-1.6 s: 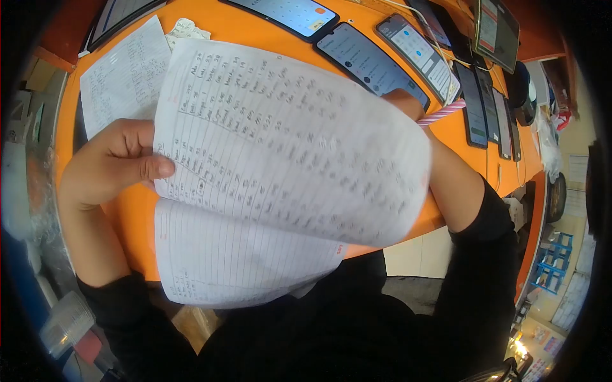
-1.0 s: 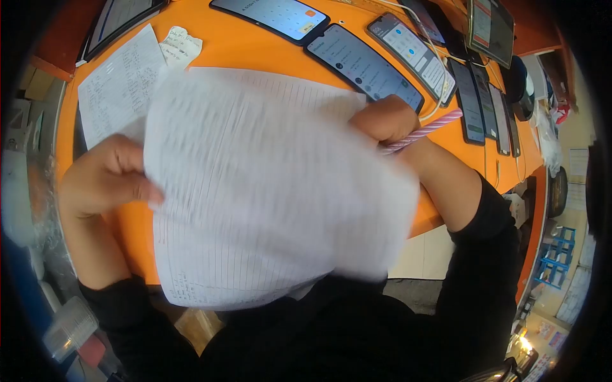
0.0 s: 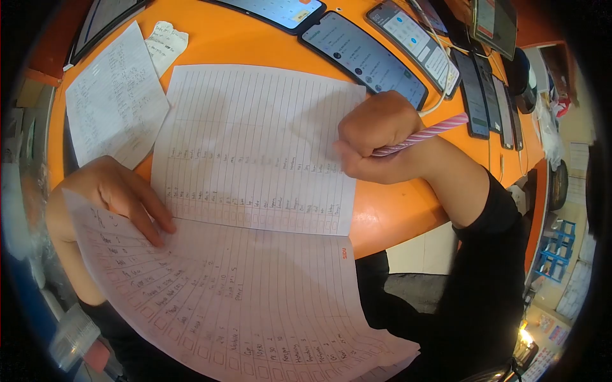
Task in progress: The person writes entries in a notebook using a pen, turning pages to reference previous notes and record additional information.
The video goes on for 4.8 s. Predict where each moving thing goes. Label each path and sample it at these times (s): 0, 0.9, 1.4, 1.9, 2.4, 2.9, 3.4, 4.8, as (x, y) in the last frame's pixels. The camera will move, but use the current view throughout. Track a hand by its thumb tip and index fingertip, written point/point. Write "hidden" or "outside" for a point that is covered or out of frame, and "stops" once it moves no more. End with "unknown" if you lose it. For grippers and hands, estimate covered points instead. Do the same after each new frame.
lined notebook: (254, 220) (254, 220) (246, 220) (226, 226) (220, 233) (227, 211) (221, 213) (247, 229)
pink striped pen: (409, 140) (412, 142) (426, 91) outside (225, 28) (262, 13) (257, 16) (242, 95)
left hand: (133, 266)/(153, 243) (134, 265)/(154, 241) (142, 250)/(155, 243) (141, 264)/(151, 251) (148, 257)/(164, 254) (164, 189)/(179, 162) (162, 192)/(180, 162) (179, 266)/(203, 267)
right hand: (340, 153)/(383, 154) (340, 149)/(381, 152) (367, 80)/(407, 97) outside/(322, 12) (163, 57)/(203, 54) (195, 55)/(231, 72) (193, 94)/(231, 97) (187, 134)/(217, 118)

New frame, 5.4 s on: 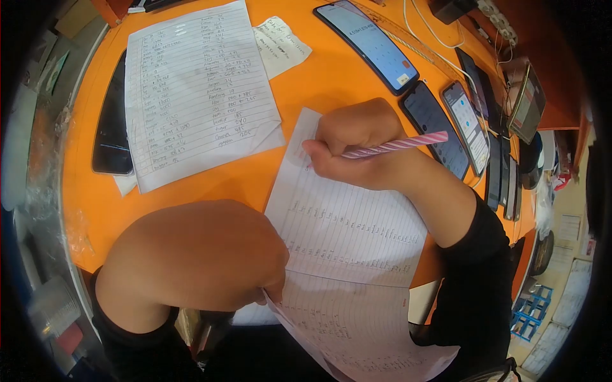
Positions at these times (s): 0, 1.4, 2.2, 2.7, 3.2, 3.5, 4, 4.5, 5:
lined notebook: (342, 260) (345, 253) (343, 247) stops
pink striped pen: (382, 148) (390, 143) (389, 147) (388, 148) (387, 151) (386, 150) (387, 146) (392, 150) (393, 155)
left hand: (247, 284)/(277, 291) (277, 261)/(253, 254) (267, 266)/(245, 251) (283, 265)/(265, 247) (281, 268)/(262, 247) (276, 268)/(259, 252) (277, 266)/(263, 250) (281, 266)/(258, 244) (284, 273)/(269, 256)
right hand: (310, 152)/(348, 153) (319, 151)/(356, 159) (316, 156)/(357, 157) (315, 158)/(350, 163) (313, 156)/(353, 156) (314, 153)/(353, 153) (314, 147)/(355, 152) (319, 157)/(360, 158) (318, 161)/(360, 160)

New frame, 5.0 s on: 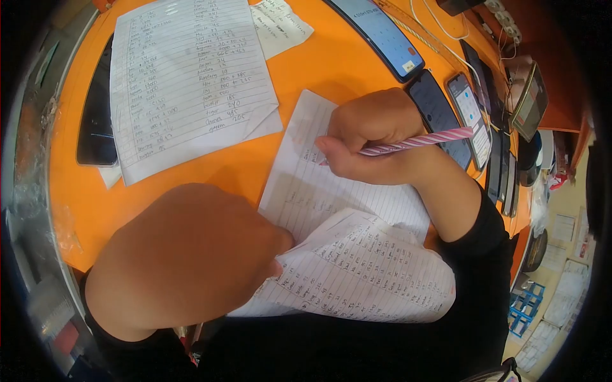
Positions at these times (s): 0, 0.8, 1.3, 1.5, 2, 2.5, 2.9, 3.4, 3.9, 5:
pink striped pen: (402, 145) (402, 142) (401, 138) (401, 138) (416, 131) (411, 149) (406, 152) (408, 149) (407, 148) (413, 151)
left hand: (281, 271)/(264, 252) (281, 271)/(265, 248) (280, 271)/(263, 250) (281, 271)/(262, 251) (281, 268)/(257, 246) (281, 267)/(257, 241) (278, 273)/(261, 237) (277, 273)/(253, 242) stops
right hand: (319, 150)/(365, 149) (321, 144)/(366, 147) (324, 139)/(366, 144) (322, 139)/(367, 142) (332, 134)/(379, 139) (334, 150)/(375, 157) (332, 152)/(365, 161) (331, 148)/(368, 156) (333, 143)/(373, 149) (339, 150)/(380, 152)

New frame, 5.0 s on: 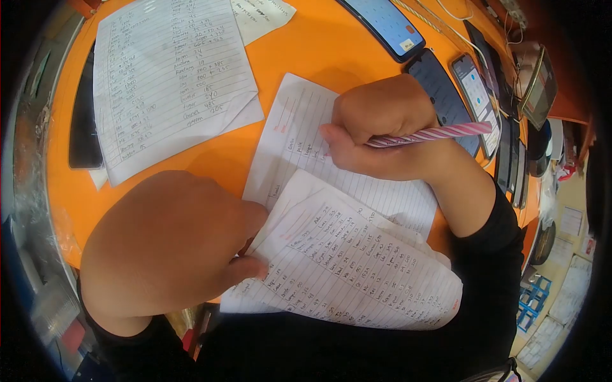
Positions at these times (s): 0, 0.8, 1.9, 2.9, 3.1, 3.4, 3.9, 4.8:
pink striped pen: (411, 138) (413, 137) (417, 135) (430, 156) (425, 152) (420, 152) (421, 150) (427, 148)
left hand: (262, 270)/(233, 242) (261, 268)/(236, 240) (261, 269)/(241, 235) (253, 269)/(242, 232) (253, 268)/(243, 232) (251, 269)/(239, 236) (252, 268)/(237, 236) (251, 270)/(232, 239)
right hand: (325, 138)/(372, 139) (331, 143)/(377, 141) (330, 139)/(377, 137) (351, 148)/(399, 159) (344, 153)/(390, 161) (340, 149)/(383, 160) (343, 145)/(390, 157) (349, 150)/(397, 155)

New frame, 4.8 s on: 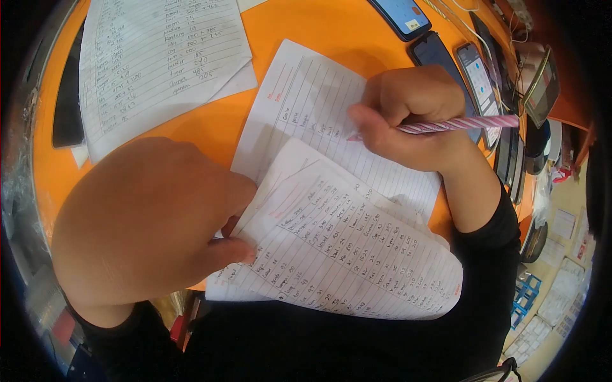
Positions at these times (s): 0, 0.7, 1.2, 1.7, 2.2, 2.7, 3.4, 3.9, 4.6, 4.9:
pink striped pen: (436, 126) (437, 130) (437, 126) (440, 122) (441, 127) (441, 128) (440, 130) (445, 138) (459, 130) (466, 179)
right hand: (350, 124)/(403, 132) (352, 128)/(397, 138) (351, 120)/(397, 132) (354, 114)/(404, 127) (357, 124)/(408, 133) (358, 127)/(404, 136) (357, 125)/(406, 137) (363, 131)/(411, 142) (378, 111)/(431, 130) (392, 147)/(436, 169)

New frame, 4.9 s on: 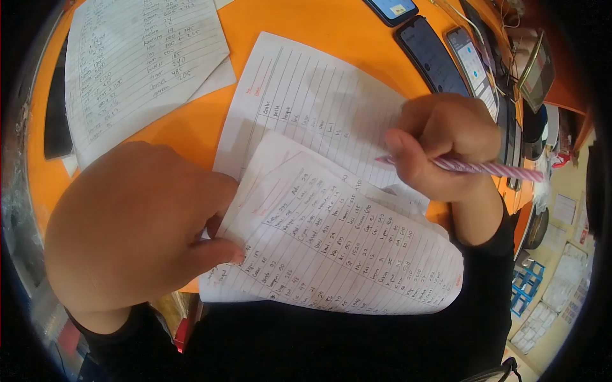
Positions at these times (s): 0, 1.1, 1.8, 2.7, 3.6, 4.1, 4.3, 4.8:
pink striped pen: (461, 166) (443, 134) (446, 133) stops
right hand: (378, 136)/(428, 158) (361, 123)/(408, 137) (365, 121)/(417, 136) stops

